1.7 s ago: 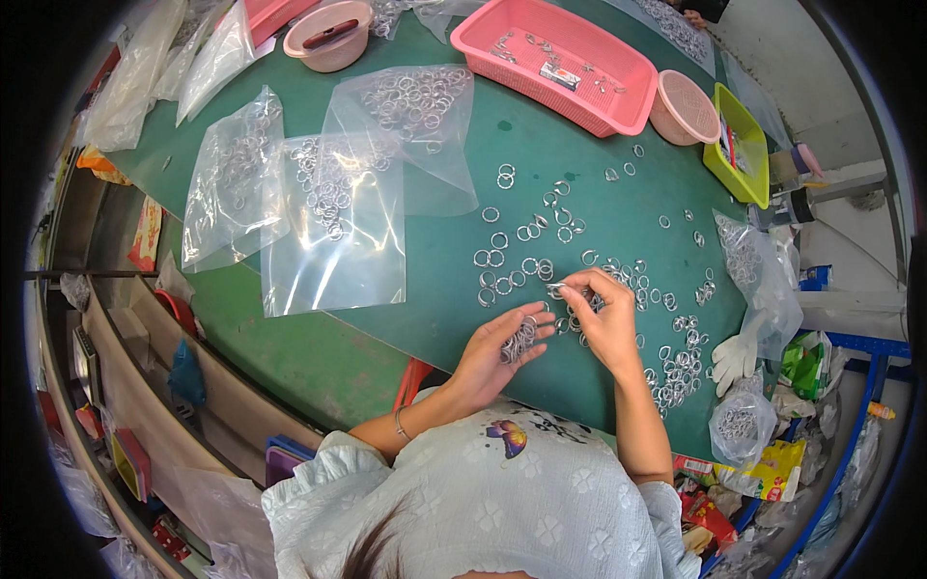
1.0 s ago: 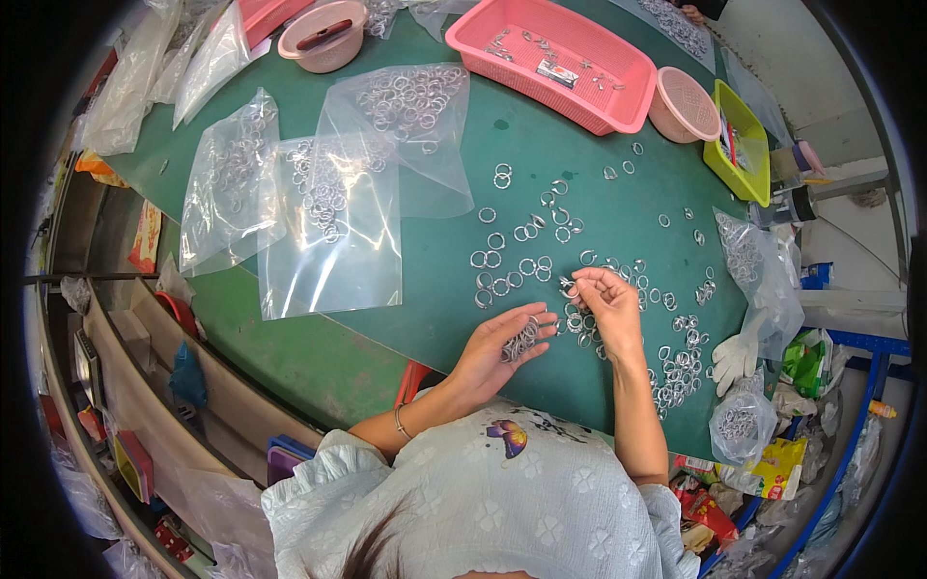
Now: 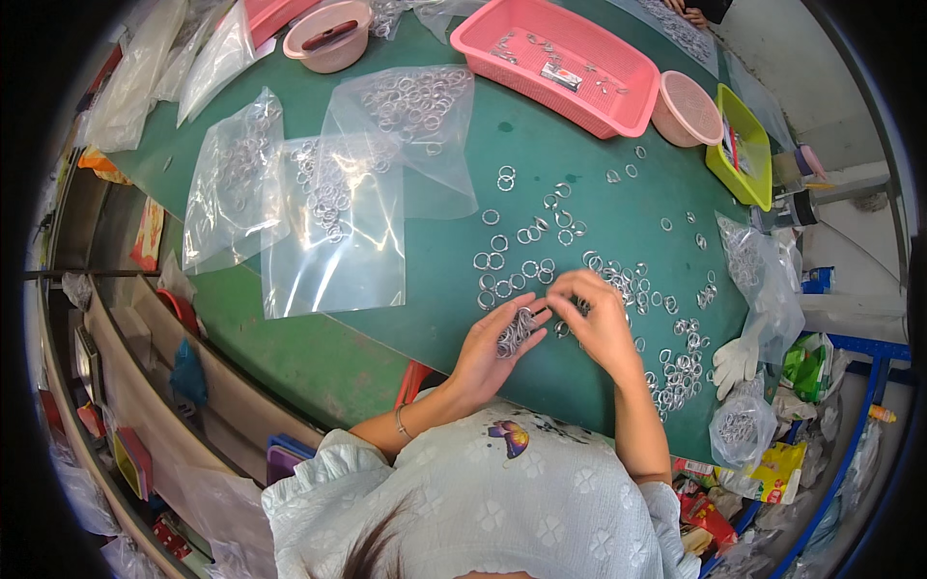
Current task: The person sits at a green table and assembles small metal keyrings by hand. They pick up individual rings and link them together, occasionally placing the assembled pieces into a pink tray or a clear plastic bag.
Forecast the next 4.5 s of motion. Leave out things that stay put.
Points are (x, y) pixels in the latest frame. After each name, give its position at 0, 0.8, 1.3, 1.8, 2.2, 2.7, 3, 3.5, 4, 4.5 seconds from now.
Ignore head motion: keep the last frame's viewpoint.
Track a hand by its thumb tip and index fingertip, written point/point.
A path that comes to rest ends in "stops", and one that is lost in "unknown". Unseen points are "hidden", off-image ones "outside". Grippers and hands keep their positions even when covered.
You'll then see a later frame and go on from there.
bunch of silver metal rings: (516, 331) (530, 331) (528, 312) (522, 311) (524, 313) (519, 328) (518, 360) (524, 388) stops
left hand: (513, 304)/(534, 299) (535, 302)/(550, 299) (530, 283)/(548, 290) (516, 281)/(544, 286) (524, 285)/(546, 287) (519, 298)/(540, 297) (527, 336)/(543, 332) (536, 364)/(550, 358) stops
right hand: (555, 298)/(560, 289) (576, 238)/(580, 216) (552, 213)/(553, 188) (546, 252)/(553, 243) (530, 243)/(537, 230) (580, 305)/(583, 283) (827, 449)/(838, 423) (661, 404)/(659, 390) (601, 402)/(597, 394) (616, 407)/(612, 401)

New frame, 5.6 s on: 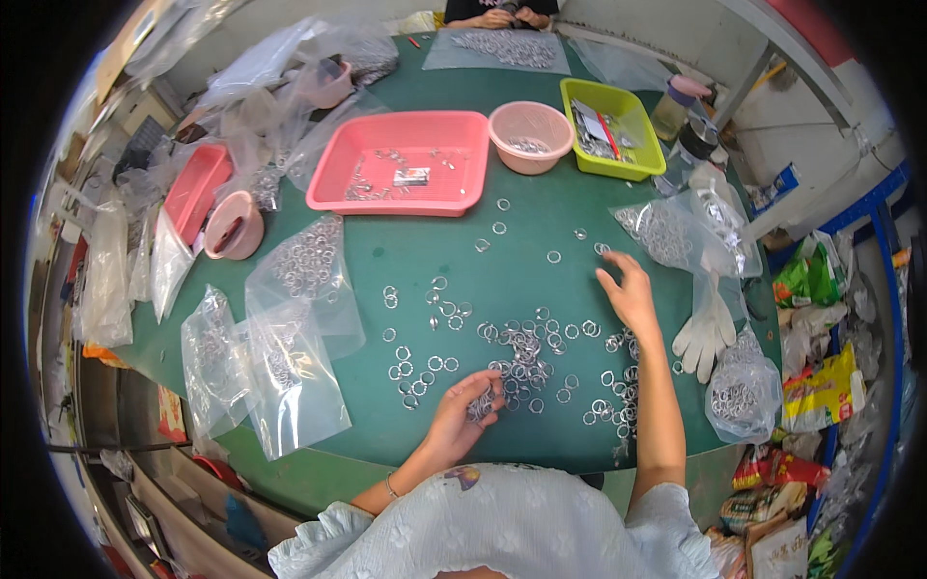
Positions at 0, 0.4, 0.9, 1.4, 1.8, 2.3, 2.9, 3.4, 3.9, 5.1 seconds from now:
bunch of silver metal rings: (481, 405) (490, 397) (516, 421) (529, 444) (533, 453) (534, 441) (624, 425) (751, 391) hidden hidden
left hand: (485, 383)/(498, 377) (494, 372)/(506, 368) (516, 393)/(536, 398) (537, 420)/(552, 420) (539, 430)/(554, 428) (529, 416)/(547, 413) (643, 418)/(665, 382) (600, 409)/(614, 390) (585, 403)/(599, 385) (596, 458)/(604, 454)
right hand: (600, 275)/(604, 255) (543, 331)/(548, 296) (630, 284)/(635, 279) (619, 282)/(621, 279) (613, 296)/(615, 291) (566, 423)/(560, 412) (633, 398)/(619, 379) (772, 386)/(771, 377) (726, 393)/(744, 382) (642, 432)/(646, 424)

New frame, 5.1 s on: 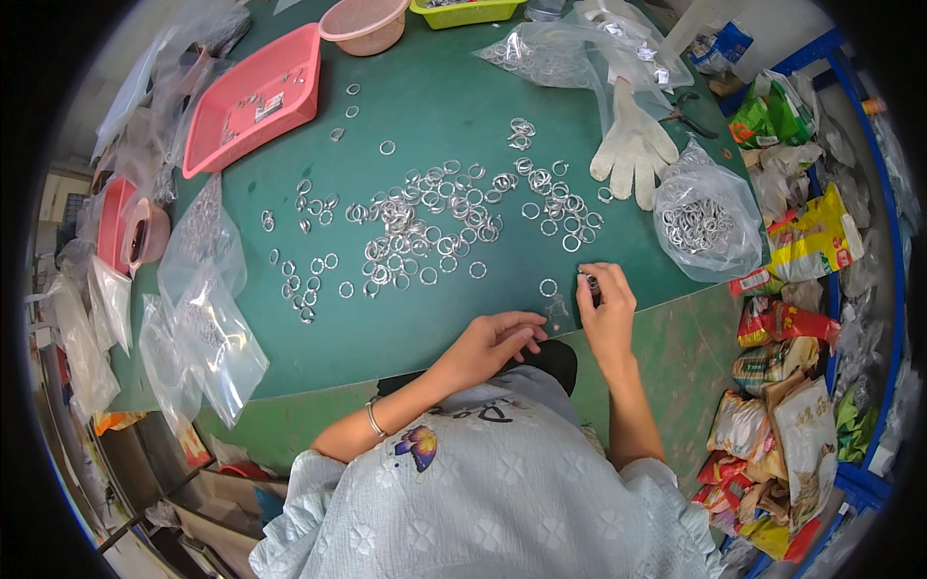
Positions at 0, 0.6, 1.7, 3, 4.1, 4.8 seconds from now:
bunch of silver metal rings: hidden (514, 313) (504, 313) (466, 347) (451, 343) (449, 329)
left hand: (526, 325)/(538, 319) (524, 306)/(541, 287) (513, 288)/(534, 281) (469, 320)/(491, 309) (448, 308)/(472, 307) (443, 303)/(470, 298)
right hand: (582, 282)/(585, 272) (598, 249)/(602, 240) (560, 222)/(562, 205) (516, 240)/(518, 234) (481, 330)/(476, 307) (471, 258)/(467, 248)

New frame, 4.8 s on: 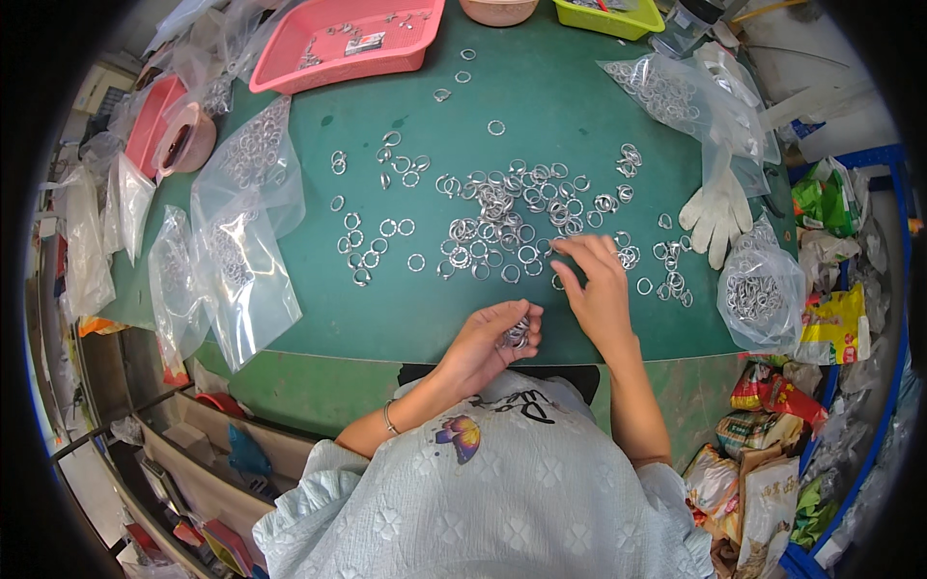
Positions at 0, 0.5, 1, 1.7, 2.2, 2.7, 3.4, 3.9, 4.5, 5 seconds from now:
bunch of silver metal rings: (516, 331) (499, 339) (471, 338) (436, 348) (434, 343) (438, 336) (458, 333) (481, 324) (488, 315) (498, 285)
small cluster of linked silver rings: hidden hidden hidden hidden hidden hidden hidden (561, 222) (558, 255) (543, 266)
left hand: (518, 304)/(543, 306) (499, 304)/(525, 316) (466, 305)/(492, 316) (430, 316)/(451, 319) (429, 315)/(451, 311) (434, 301)/(458, 311) (458, 298)/(483, 298) (483, 289)/(505, 297) (489, 284)/(511, 282) (525, 276)/(533, 268)
right hand: (557, 268)/(557, 257) (520, 276)/(525, 257) (487, 310)/(494, 294) (478, 304)/(475, 279) (459, 283)/(456, 274) (480, 248)/(483, 228) (549, 251)/(548, 241) (558, 232)/(567, 213) (559, 261)/(563, 246) (548, 271)/(547, 261)

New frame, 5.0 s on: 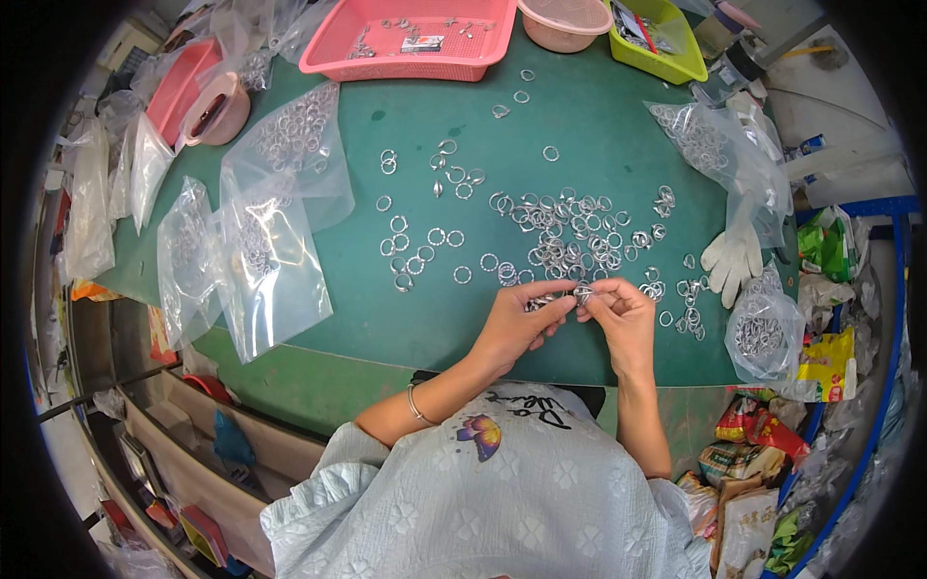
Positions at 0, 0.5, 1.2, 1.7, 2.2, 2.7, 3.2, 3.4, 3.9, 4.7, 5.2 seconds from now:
bunch of silver metal rings: (539, 305) (538, 318) (528, 314) (526, 316) (519, 312) (514, 327) (506, 310) (506, 309) (498, 306) (508, 324) (515, 320)
small cluster of linked silver rings: (582, 292) (580, 298) (567, 290) (560, 286) (558, 294) (551, 295) (549, 298) (546, 297) (545, 289) (550, 298) (481, 255)
left hand: (567, 300)/(572, 293) (566, 301)/(569, 303) (551, 288)/(559, 285) (543, 282)/(551, 286) (540, 294)/(550, 295) (531, 294)/(541, 296) (532, 303)/(544, 294) (535, 307)/(544, 290) (530, 302)/(533, 296) (530, 313)/(535, 302) (476, 268)/(479, 252)
right hand: (586, 297)/(586, 287) (592, 294)/(587, 285) (578, 288)/(571, 289) (575, 278)/(565, 284) (567, 283)/(561, 279) (566, 287)/(564, 289) (563, 289)/(559, 298) (561, 287)/(558, 296) (555, 286)/(554, 296) (557, 297)/(560, 299) (602, 254)/(608, 239)

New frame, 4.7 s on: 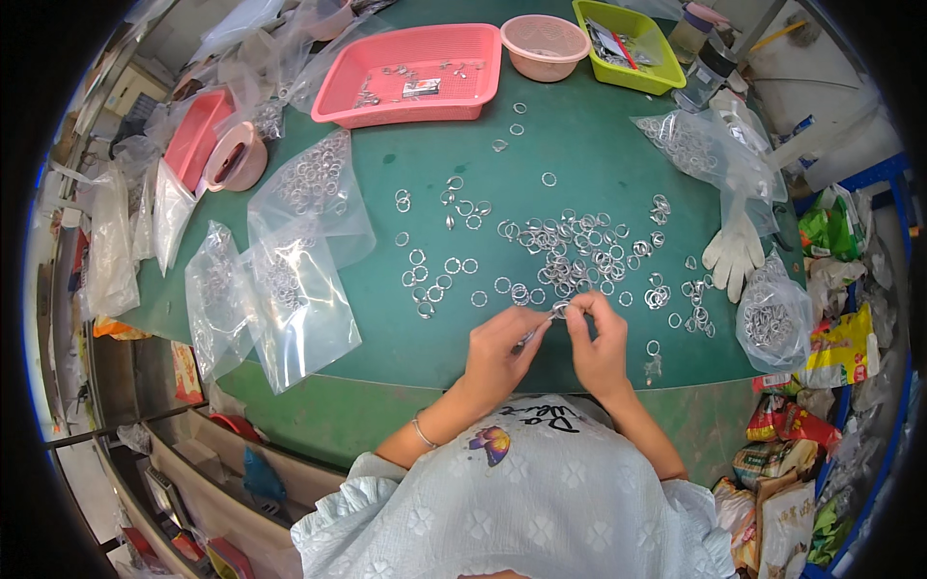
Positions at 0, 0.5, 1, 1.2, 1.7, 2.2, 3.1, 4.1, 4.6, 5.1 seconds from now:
bunch of silver metal rings: (523, 339) (530, 335) (536, 331) (551, 327) (550, 324) (566, 316) (550, 299) (540, 308) (531, 308) (525, 312)
small cluster of linked silver rings: (559, 310) (494, 279) (478, 268) stops
left hand: (542, 327)/(546, 316) (490, 291)/(492, 276) (540, 302)/(556, 296) (559, 301)/(572, 293) (562, 308)/(575, 298) (562, 289)/(581, 283) (542, 271)/(560, 266) (534, 283)/(546, 272) (520, 278)/(537, 271) (511, 282)/(532, 270)
right hand: (566, 309)/(569, 311) (605, 267)/(609, 251) (594, 279)/(592, 279) (579, 306)/(579, 301) (620, 256)/(627, 252) (619, 239)/(624, 230) (574, 268)/(574, 256) (565, 231)/(568, 230) (539, 222)/(541, 211) (542, 228)/(543, 219)

